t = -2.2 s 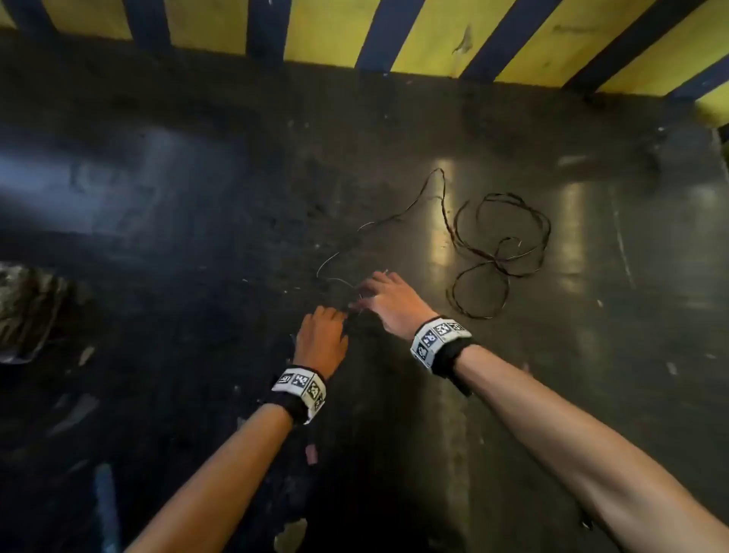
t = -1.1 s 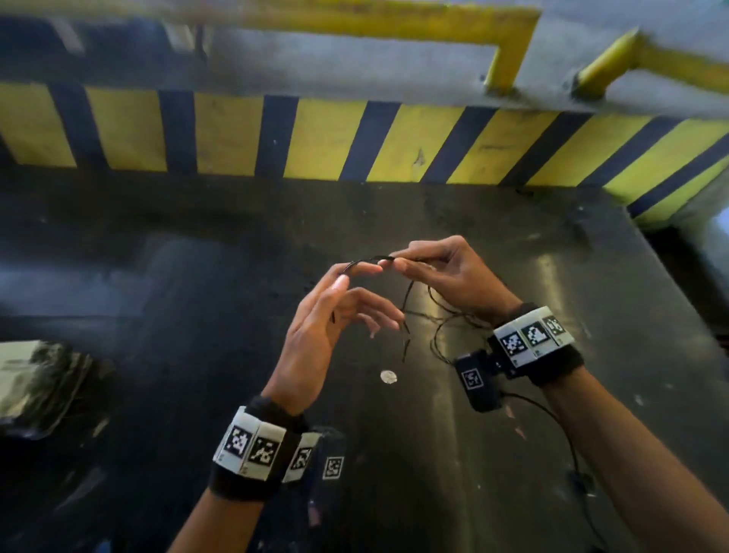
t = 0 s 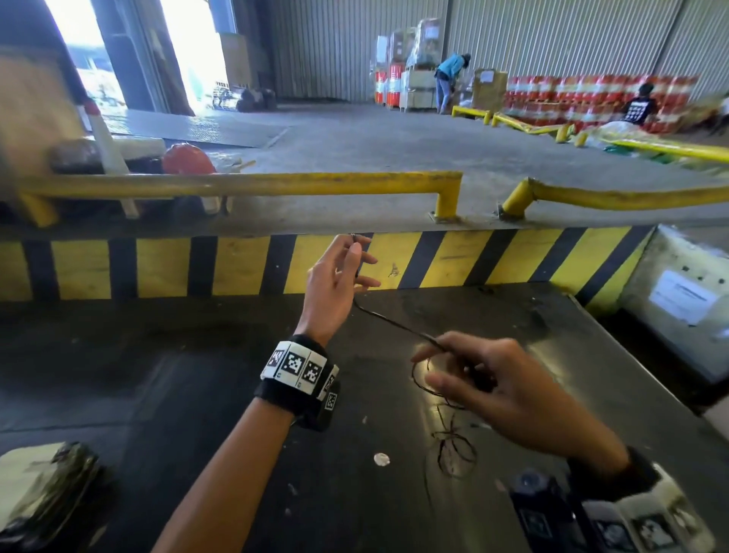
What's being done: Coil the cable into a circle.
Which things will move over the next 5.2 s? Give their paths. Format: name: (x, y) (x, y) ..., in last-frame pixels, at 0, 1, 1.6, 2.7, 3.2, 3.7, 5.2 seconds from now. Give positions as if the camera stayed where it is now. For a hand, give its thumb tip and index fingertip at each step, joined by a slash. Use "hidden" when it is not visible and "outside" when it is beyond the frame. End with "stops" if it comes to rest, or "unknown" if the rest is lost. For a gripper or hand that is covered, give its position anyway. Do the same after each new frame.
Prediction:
black cable: (427, 353) (435, 339) (405, 334) (373, 325) (403, 292) (378, 284) (410, 266)
left hand: (358, 245)/(369, 246) (397, 262)/(426, 258) (381, 229)/(399, 225) (351, 217)/(367, 206) (400, 271)/(422, 264) (377, 219)/(386, 206) (412, 239)/(437, 232)
right hand: (427, 375)/(411, 360) (423, 205)/(418, 218) (399, 338)/(385, 359) (379, 351)/(381, 383) (419, 197)/(421, 207) (380, 355)/(383, 372) (418, 192)/(428, 206)

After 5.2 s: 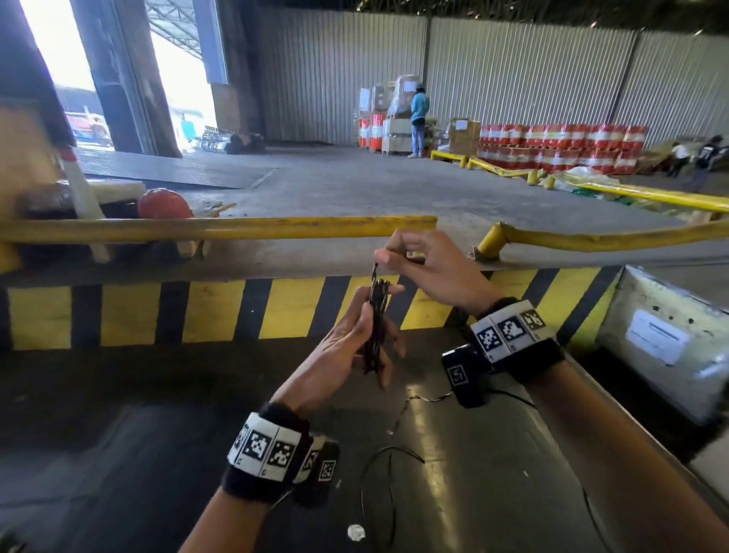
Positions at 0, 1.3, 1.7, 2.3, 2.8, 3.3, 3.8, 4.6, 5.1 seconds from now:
black cable: (375, 325) (337, 292) (336, 330) (318, 309) (357, 351) (318, 296) (356, 362) (330, 334) (367, 346)
left hand: (368, 305)/(396, 295) (327, 274)/(344, 250) (343, 319)/(358, 305) (307, 292)/(326, 275) (362, 342)/(383, 323) (314, 280)/(329, 261) (357, 345)/(383, 330) (301, 312)/(346, 295) (328, 318)/(358, 340)
right hand: (376, 254)/(386, 268) (347, 375)/(344, 406) (388, 304)/(390, 328) (336, 392)/(339, 425) (393, 251)/(404, 281) (325, 413)/(340, 438) (376, 292)/(381, 300) (371, 328)/(341, 339) (393, 338)/(383, 314)

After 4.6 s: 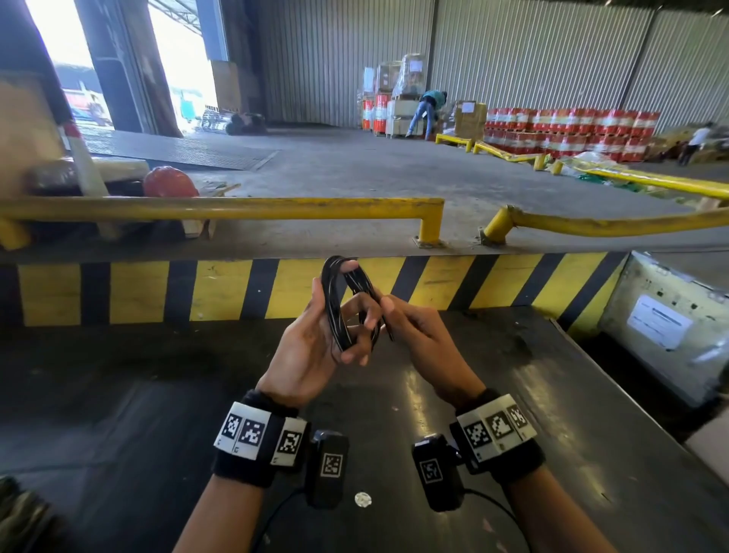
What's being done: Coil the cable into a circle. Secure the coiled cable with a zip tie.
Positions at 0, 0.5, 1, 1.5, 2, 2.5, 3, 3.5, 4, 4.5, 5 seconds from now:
black cable: (350, 303) (383, 316) (421, 364) (471, 452) outside outside outside (432, 525) (405, 545) outside outside
black strap tie: hidden hidden hidden hidden outside outside outside (474, 477) (418, 507) (409, 508) (427, 508)
left hand: (321, 281)/(366, 265) (347, 288)/(375, 311) (402, 328)/(405, 349) (470, 419)/(460, 427) (471, 534)/(469, 538) (453, 546)/(449, 549) (445, 538)/(443, 547) (425, 491)/(422, 502) (405, 507)/(398, 519) (402, 510)/(397, 527) (395, 501)/(391, 539)
right hand: (388, 299)/(359, 309) (409, 310)/(399, 286) (442, 355)/(442, 331) (490, 429)/(481, 419) outside outside outside (472, 473)/(479, 467) (421, 505)/(419, 491) (413, 511)/(406, 494) (416, 497)/(411, 505)

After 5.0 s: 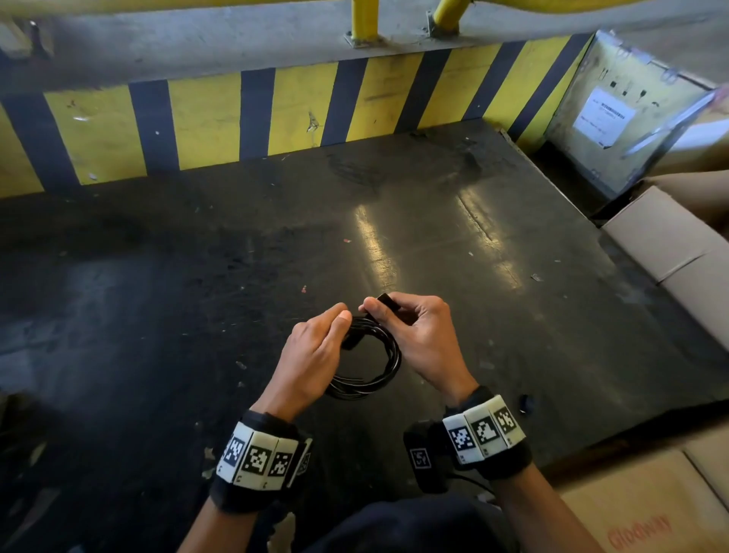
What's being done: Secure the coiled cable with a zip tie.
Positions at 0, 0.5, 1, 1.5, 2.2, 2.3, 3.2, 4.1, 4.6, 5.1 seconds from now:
black cable: (360, 358) (362, 364) (375, 369) (388, 357) (419, 365) (422, 362) (422, 315) (383, 241) (392, 265) (401, 299)
black strap tie: (380, 307) (368, 315) (380, 324) (394, 322) (428, 336) (431, 334) (415, 284) (349, 223) (356, 283) (394, 342)
black strap tie: (525, 404) (525, 404) (525, 404) (525, 404) (525, 404) (530, 402) (511, 322) (412, 249) (431, 247) (421, 258)
left hand: (348, 308)/(348, 340) (350, 317)/(344, 327) (360, 323)/(357, 334) (371, 332)/(374, 337) (406, 345)/(409, 351) (410, 343)/(413, 348) (402, 302)/(405, 307) (361, 248)/(367, 244) (350, 250)/(354, 239) (377, 279)/(374, 269)
right hand: (369, 300)/(365, 309) (364, 356)/(359, 310) (372, 327)/(381, 327) (446, 306)/(442, 293) (531, 402)/(545, 406) (528, 395)/(543, 397) (499, 325)/(504, 322) (426, 260)/(416, 248) (428, 256)/(421, 237) (419, 259)/(400, 251)

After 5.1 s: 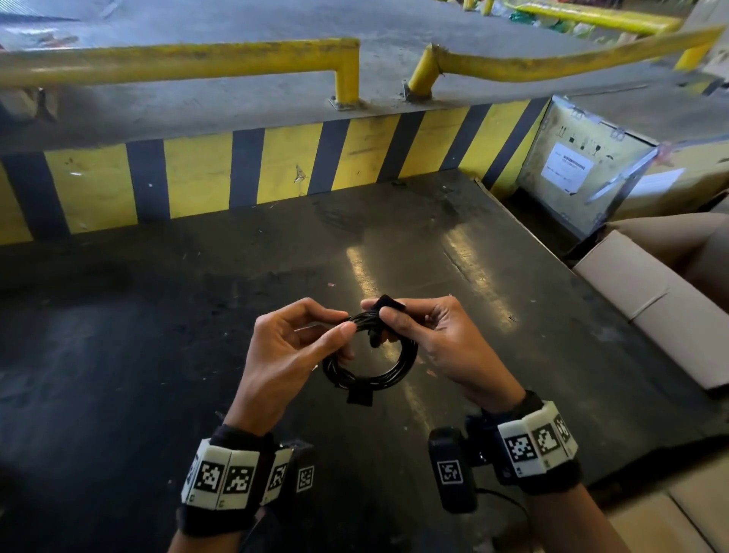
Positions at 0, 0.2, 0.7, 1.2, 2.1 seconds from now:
black cable: (369, 350) (365, 354) (360, 361) (358, 380) (324, 385)
black strap tie: (360, 393) (356, 397) (352, 402) (345, 416) (299, 394)
black strap tie: (385, 311) (376, 307) (376, 310) (377, 334) (349, 375)
left hand: (345, 331)/(343, 321) (340, 328)/(340, 325) (337, 331)/(337, 328) (339, 350)/(338, 346) (306, 393)/(306, 406)
right hand: (385, 312)/(368, 304) (390, 297)/(362, 302) (354, 331)/(367, 309) (364, 334)/(381, 348) (345, 375)/(349, 373)

